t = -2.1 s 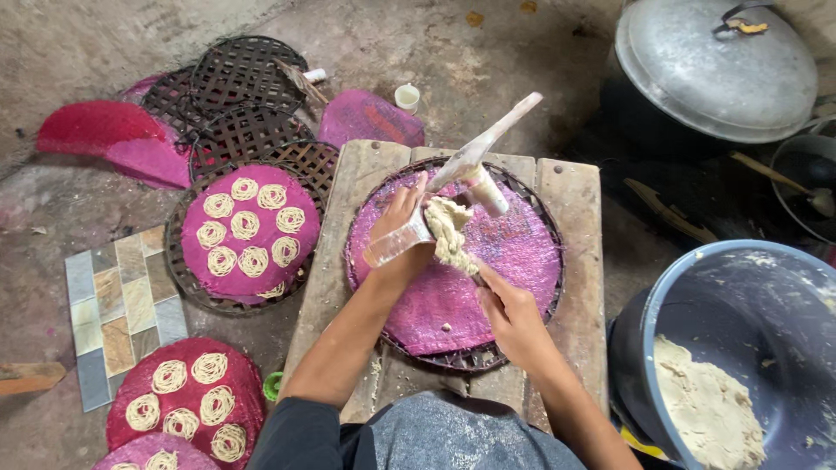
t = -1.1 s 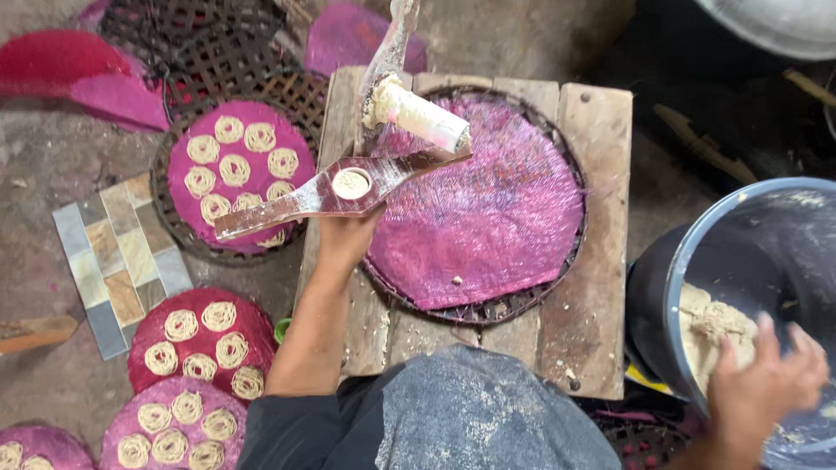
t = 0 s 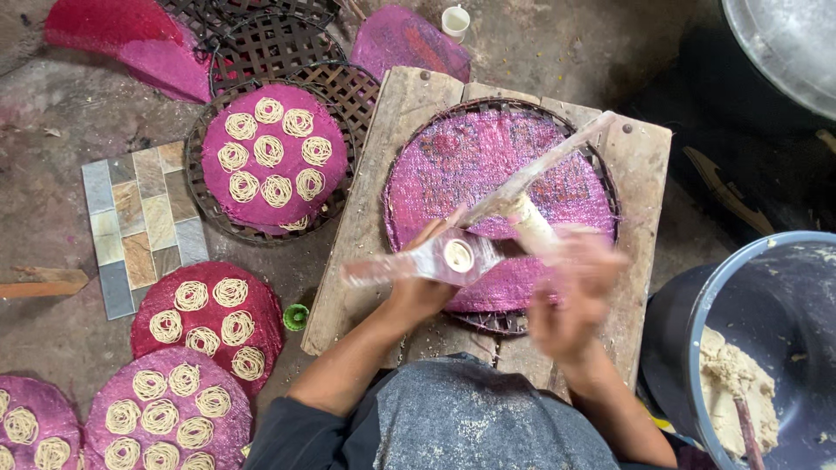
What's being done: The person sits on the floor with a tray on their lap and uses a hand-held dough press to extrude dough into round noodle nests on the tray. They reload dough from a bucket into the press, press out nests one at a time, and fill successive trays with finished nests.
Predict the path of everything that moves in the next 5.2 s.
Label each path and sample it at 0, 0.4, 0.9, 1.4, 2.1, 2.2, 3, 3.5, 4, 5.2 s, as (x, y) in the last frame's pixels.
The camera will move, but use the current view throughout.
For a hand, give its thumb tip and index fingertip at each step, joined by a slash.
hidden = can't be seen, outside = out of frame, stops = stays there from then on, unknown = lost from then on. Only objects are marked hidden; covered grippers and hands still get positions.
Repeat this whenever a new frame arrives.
wooden dough press: (460, 253) (512, 291) (493, 325) (498, 269) (494, 231) (496, 219) (510, 212) (529, 198) (454, 158) (479, 138)
left hand: (468, 261)/(471, 233) (507, 337)/(533, 285) (496, 332)/(514, 300) (337, 202)/(421, 130) (385, 151)/(401, 158) (386, 137)/(401, 146) (438, 177)/(457, 192) (429, 226)/(435, 199) (318, 87)/(356, 99) (413, 120)/(444, 141)
right hand: (535, 268)/(532, 242) (599, 285)/(614, 225) (492, 361)/(486, 313) (592, 283)/(535, 299) (543, 250)/(546, 275) (545, 240)/(552, 261) (554, 233)/(556, 222) (575, 226)/(559, 235) (509, 178)/(515, 204) (521, 151)/(530, 149)

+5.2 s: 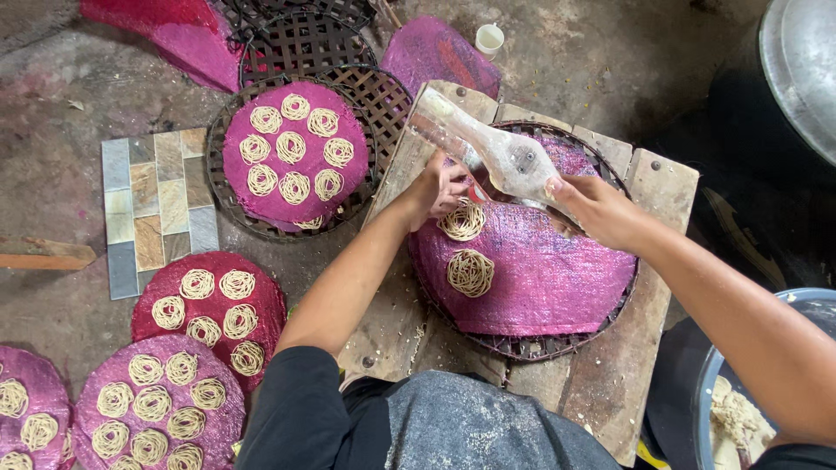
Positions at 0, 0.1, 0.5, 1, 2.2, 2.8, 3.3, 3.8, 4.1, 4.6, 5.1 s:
wooden dough press: (509, 163) (509, 160) (525, 172) (509, 147) (551, 113) (539, 193) (546, 188) (555, 188) (561, 195) (630, 199) (731, 323)
left hand: (445, 139)/(472, 161) (443, 151)/(466, 161) (429, 128)/(473, 126) (416, 59)/(448, 81) (482, 95)/(495, 113) (449, 115)/(475, 141) (454, 112)/(480, 132) (469, 114)/(499, 129) (510, 154)/(530, 191) (468, 221)/(479, 188) (418, 265)/(403, 226)
right hand: (552, 182)/(558, 179) (551, 180)/(555, 177) (574, 189)/(559, 210) (549, 162)/(543, 196) (575, 130)/(579, 123) (582, 215)/(582, 232) (584, 207)/(586, 206) (597, 208)/(599, 207) (602, 217)/(601, 211) (664, 255)/(623, 240) (734, 366)/(716, 296)

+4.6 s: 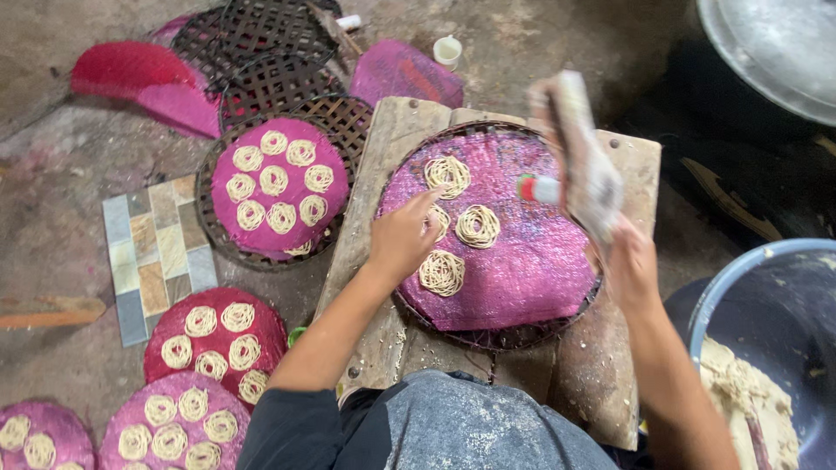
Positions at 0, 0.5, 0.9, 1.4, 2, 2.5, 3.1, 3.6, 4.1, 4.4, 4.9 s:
wooden dough press: (581, 176) (704, 284) (693, 260) (514, 312) (571, 412) (797, 399) (725, 314) (648, 313) (471, 211) (443, 181) (454, 196)
wooden spatula: (756, 440) (756, 440) (756, 440) (756, 440) (756, 440) (756, 440) (819, 467) (710, 348) (577, 236) (488, 257) (527, 248)
woven tray with shiny pink liner: (490, 235) (494, 232) (503, 225) (500, 242) stops
left hand: (432, 220)/(438, 188) (393, 269)/(374, 234) (406, 158)/(427, 124) (515, 321)/(544, 286) (568, 381)/(565, 368) (715, 387)/(723, 405) (724, 338)/(741, 302) (636, 336)/(676, 288) (483, 231)/(480, 198) (462, 212)/(441, 150) (457, 195)/(457, 143)
right hand: (620, 224)/(585, 217) (710, 325)/(687, 259) (698, 305)/(679, 242) (540, 360)/(563, 314) outside/(685, 465) outside outside/(815, 463) (743, 381)/(732, 364) (616, 281)/(613, 237) (507, 287)/(498, 249) (545, 279)/(531, 262)

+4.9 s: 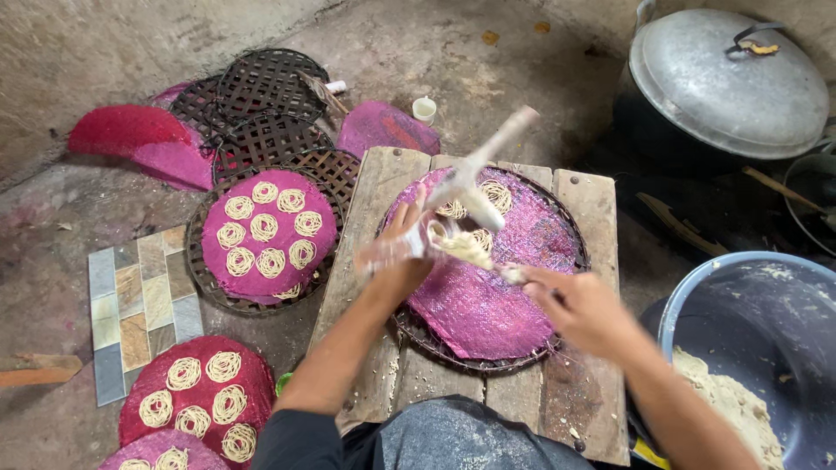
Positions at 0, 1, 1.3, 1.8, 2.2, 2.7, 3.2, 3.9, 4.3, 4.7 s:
wooden dough press: (438, 228) (431, 255) (427, 234) (425, 229) (431, 252) (431, 236) (459, 259) (459, 255) (476, 273) (521, 317)
wooden spatula: (507, 272) (509, 272) (465, 268) (483, 284) (530, 232) (538, 246) (532, 246) (563, 251) (737, 399) (719, 395)
left hand: (440, 228)/(437, 182) (430, 272)/(434, 237) (433, 247)/(419, 203) (440, 248)/(433, 221) (421, 289)/(433, 269) (438, 266)/(436, 262) (467, 281)/(445, 211) (474, 280)/(454, 231) (464, 310)/(468, 296) (501, 357)/(514, 345)
right hand: (525, 297)/(511, 284) (524, 289)/(514, 263) (486, 297)/(472, 271) (508, 311)/(494, 286) (555, 261)/(546, 238) (548, 275)/(528, 263) (551, 273)/(550, 250) (590, 287)/(575, 267) (723, 383)/(730, 379) (688, 332)/(713, 291)

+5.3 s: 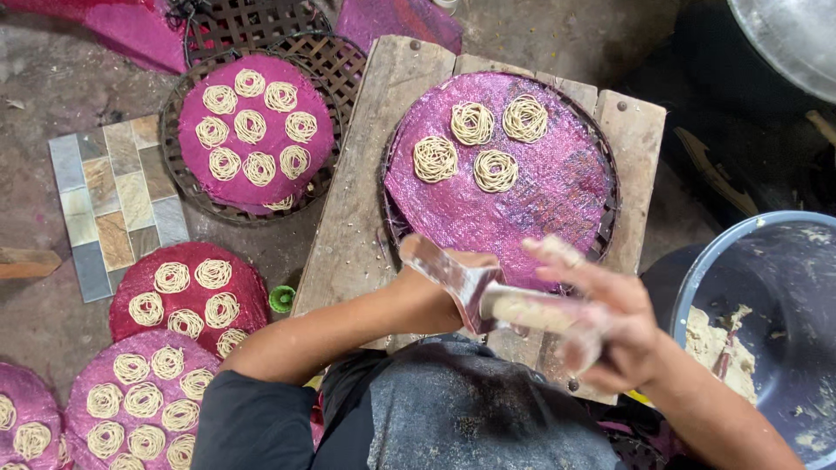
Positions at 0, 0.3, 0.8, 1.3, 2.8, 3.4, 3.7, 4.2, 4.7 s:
wooden dough press: (499, 300) (504, 300) (522, 227) (488, 188) (576, 189) (601, 243) (614, 243) (647, 259) outside
loose noodle nest: hidden hidden hidden (443, 211) (455, 211) (463, 205) (462, 205) (452, 198) hidden
left hand: (498, 321)/(495, 291) (501, 330)/(514, 291) (405, 126)/(468, 99) (385, 91)/(403, 96) (446, 206)/(440, 184) (458, 206)/(452, 194) (464, 213)/(462, 189) (461, 200)/(463, 179) (739, 263)/(772, 217)
right hand: (556, 346)/(592, 294) (531, 309)/(564, 219) (602, 231)/(551, 290) (540, 202)/(528, 229) (608, 242)/(573, 208) (624, 311)/(599, 258) (635, 313)/(609, 256) (666, 332)/(619, 263) outside/(788, 349)

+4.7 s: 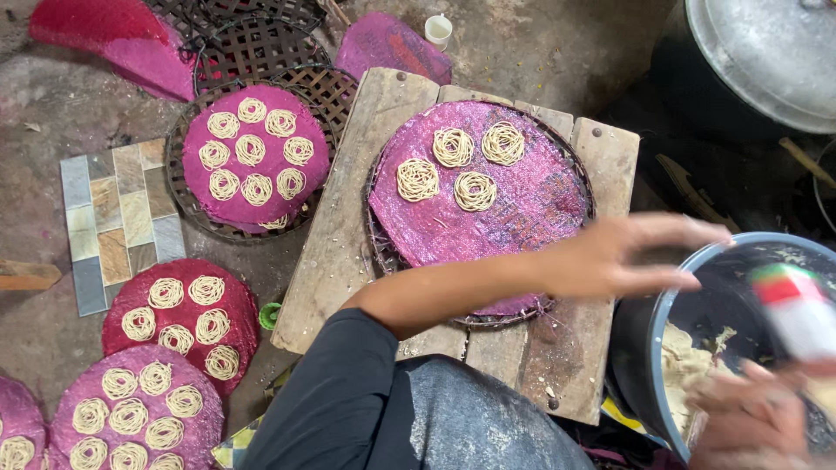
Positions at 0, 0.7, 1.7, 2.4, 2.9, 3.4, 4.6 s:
wooden dough press: (803, 352) (461, 196) (477, 179) (502, 205) (493, 247) (498, 247) (545, 216)
left hand: (692, 279)/(721, 235) (349, 112)/(379, 124) (374, 109)/(418, 114) (388, 169)/(418, 145) (395, 158)/(423, 180) (393, 159)/(421, 180) (486, 217)/(486, 190)
right hand: (825, 461)/(754, 366) (510, 220)/(517, 243) (514, 198)/(519, 203) (543, 234)/(528, 252) (533, 272)/(532, 282) (531, 266)/(529, 273) (581, 249)/(563, 255)

